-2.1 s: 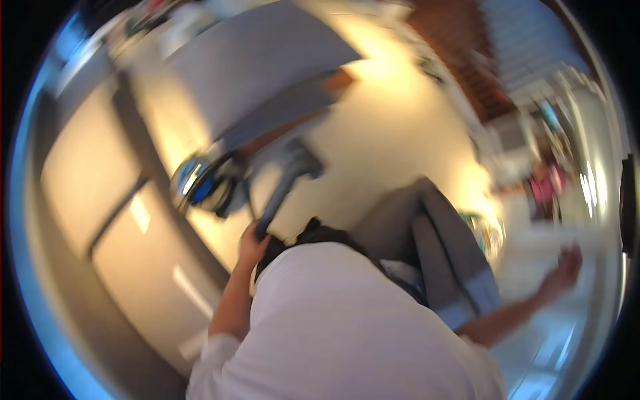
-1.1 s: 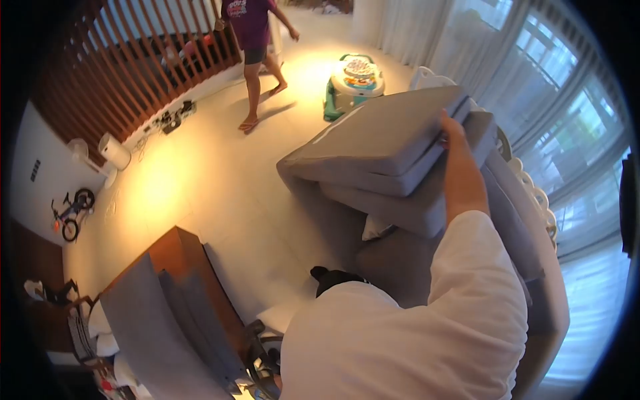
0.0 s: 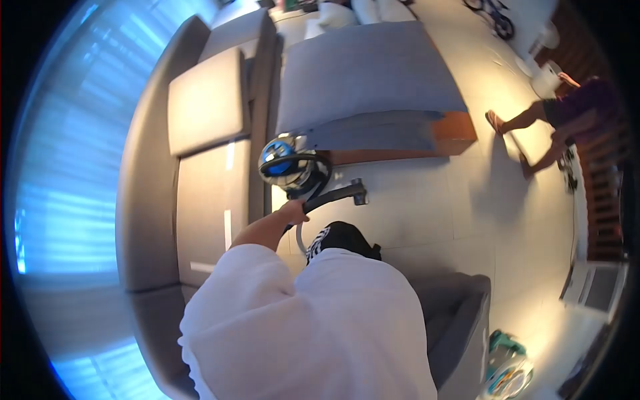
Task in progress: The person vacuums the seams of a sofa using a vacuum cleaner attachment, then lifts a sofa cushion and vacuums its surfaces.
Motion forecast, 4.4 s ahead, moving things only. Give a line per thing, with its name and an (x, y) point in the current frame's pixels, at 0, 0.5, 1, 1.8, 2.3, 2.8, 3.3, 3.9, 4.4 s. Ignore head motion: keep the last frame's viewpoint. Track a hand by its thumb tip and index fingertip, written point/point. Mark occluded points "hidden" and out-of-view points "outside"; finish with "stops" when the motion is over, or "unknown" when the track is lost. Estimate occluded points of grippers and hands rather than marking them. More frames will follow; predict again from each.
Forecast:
black vacuum hose with handle: (314, 203) (311, 218) (347, 199) hidden hidden (313, 175) (307, 198) (295, 255) (275, 282)
gray vacuum brush attachment: (356, 191) (344, 199) (362, 207) (399, 209) (361, 201) (328, 194) (317, 225) (284, 292) (261, 313)
gray zippered seat cushion: (470, 340) (466, 334) (445, 389) outside outside outside (116, 374) (100, 312) (139, 333)
left hand: (307, 221)/(303, 208) (309, 235)/(301, 225) (366, 233)/(360, 225) (411, 242)/(413, 236) unknown
right hand: (485, 378)/(478, 377) (488, 386)/(481, 383) outside outside unknown

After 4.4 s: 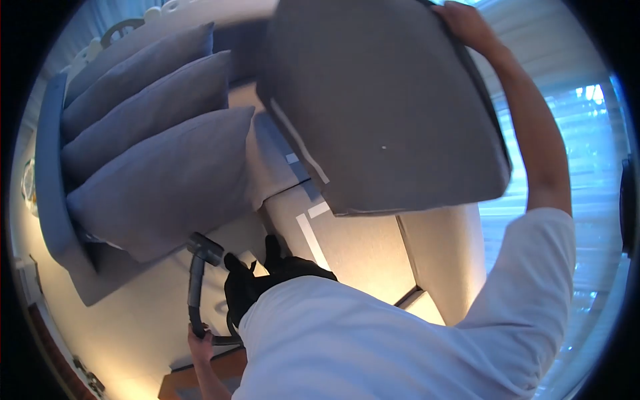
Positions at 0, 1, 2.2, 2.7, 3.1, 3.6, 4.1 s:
black vacuum hose with handle: (195, 318) (301, 178) (300, 146) (329, 122) (353, 164) (302, 44) (299, 23)
gray vacuum brush attachment: (203, 251) (367, 136) (348, 105) (409, 96) (421, 106) (381, 40) (366, 25)
gray zippered seat cushion: (385, 115) (358, 88) (359, 80) (400, 94) (388, 97) (382, 100) (381, 102)
left hand: (208, 333)/(203, 326) (301, 196)/(291, 184) (305, 160)/(293, 154) (332, 146)/(325, 139) (355, 181)/(343, 157) (314, 57)/(296, 53) (309, 41)/(290, 43)
right hand: (437, 18)/(441, 15) (412, 80)/(422, 77) (414, 64)/(423, 62) (449, 107)/(439, 96) (436, 101)/(425, 95) (409, 122)/(417, 111) (409, 125)/(416, 116)

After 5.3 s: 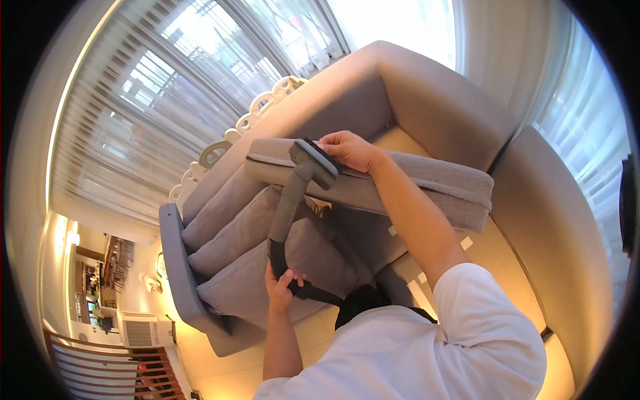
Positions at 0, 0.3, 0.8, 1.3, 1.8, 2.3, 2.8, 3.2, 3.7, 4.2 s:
black vacuum hose with handle: (277, 256) (277, 257) (256, 228) (359, 270) (362, 298) (368, 249) (387, 243) (320, 260) (340, 307) (315, 292)
gray vacuum brush attachment: (311, 165) (312, 167) (299, 151) (408, 177) (394, 206) (437, 177) (448, 165) (433, 141) (384, 193) (377, 202)
left hand: (289, 270)/(284, 257) (290, 269)/(286, 260) (267, 241)/(265, 236) (366, 281)/(347, 258) (369, 307)/(353, 288) (379, 270)/(375, 255) (390, 253)/(379, 245) (325, 286)/(320, 276) (339, 327)/(325, 302) (306, 310)/(300, 298)
right hand: (319, 143)/(313, 147) (322, 157)/(309, 155) (391, 174)/(404, 150) (429, 157)/(413, 148) (411, 192)/(392, 171) (443, 181)/(411, 171) (423, 169)/(420, 175) (409, 161)/(425, 140) (386, 202)/(401, 170) (388, 202)/(392, 175)

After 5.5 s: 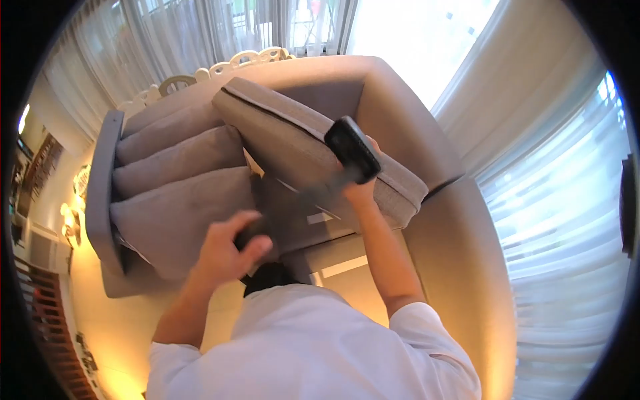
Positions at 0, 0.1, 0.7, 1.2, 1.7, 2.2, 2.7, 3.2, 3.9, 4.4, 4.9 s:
black vacuum hose with handle: (265, 225) (256, 194) (295, 212) (283, 208) (281, 204) (289, 210) (343, 210) (335, 200) (236, 168) (279, 172) (279, 125)
gray vacuum brush attachment: (353, 151) (358, 147) (383, 134) (377, 148) (379, 155) (408, 147) (403, 147) (399, 142) (293, 101) (319, 124) (282, 78)
gray zippered seat cushion: (313, 153) (313, 153) (313, 153) (313, 153) (313, 153) (313, 153) (313, 153) (313, 153) (328, 154) (344, 134) (337, 126)
left hand: (262, 233)/(249, 213) (261, 218)/(248, 202) (297, 227)/(288, 205) (278, 219)/(266, 197) (276, 219)/(266, 199) (285, 226)/(275, 211) (341, 225)/(329, 212) (329, 209)/(326, 198) (249, 180)/(240, 179) (284, 180)/(276, 177) (285, 127)/(281, 131)
right hand: (340, 156)/(352, 141) (340, 157)/(352, 140) (351, 149)/(374, 137) (350, 160)/(369, 140) (348, 160)/(360, 144) (387, 147)/(388, 141) (384, 156)/(379, 152) (393, 143)/(381, 145) (359, 151)/(370, 128) (397, 126)/(408, 108) (399, 119)/(408, 105)

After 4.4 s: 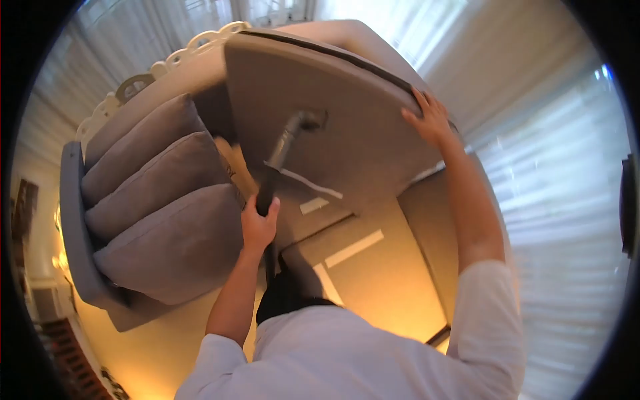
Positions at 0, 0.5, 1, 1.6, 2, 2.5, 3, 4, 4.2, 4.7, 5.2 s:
black vacuum hose with handle: (267, 190) (254, 120) (266, 178) (257, 179) (257, 182) (255, 183) (247, 178) (240, 145) (268, 163) (267, 112) (277, 160)
gray vacuum brush attachment: (307, 120) (248, 61) (252, 136) (246, 153) (249, 156) (248, 160) (235, 152) (226, 103) (263, 113) (263, 50) (273, 113)
gray zippered seat cushion: (335, 120) (321, 107) (324, 118) (325, 120) (322, 121) (321, 123) (317, 114) (316, 103) (312, 103) (318, 108) (322, 113)
left hand: (276, 200)/(264, 195) (262, 121)/(257, 126) (273, 178)/(272, 181) (267, 178)/(268, 181) (267, 182)/(269, 184) (265, 183)/(267, 185) (263, 173)/(265, 177) (258, 148)/(258, 150) (281, 167)/(280, 171) (273, 116)/(267, 120) (283, 162)/(279, 164)
right hand: (404, 112)/(415, 88) (404, 101)/(412, 82) (405, 93)/(415, 81) (409, 95)/(417, 83) (404, 95)/(413, 81) (401, 99)/(412, 85) (398, 96)/(409, 80) (395, 97)/(406, 78) (401, 98)/(413, 80) unknown

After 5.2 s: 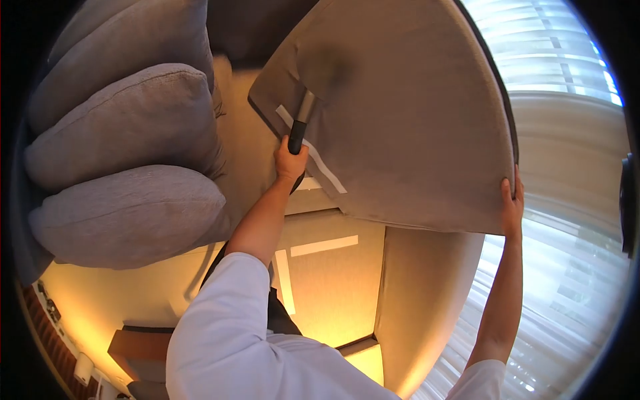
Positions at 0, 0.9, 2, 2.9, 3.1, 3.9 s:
black vacuum hose with handle: (296, 137) (275, 172) (303, 202) (294, 173) (264, 200) (269, 205)
gray vacuum brush attachment: (323, 70) (279, 127) (335, 136) (330, 113) (280, 165) (283, 159)
gray zippered seat cushion: (392, 115) hidden (404, 127) (397, 132) (395, 130) (390, 139)
left hand: (303, 144)/(297, 143) (290, 183)/(290, 187) (311, 218)/(305, 215) (297, 184)/(289, 178) (269, 208)/(263, 203) (274, 212)/(268, 211)

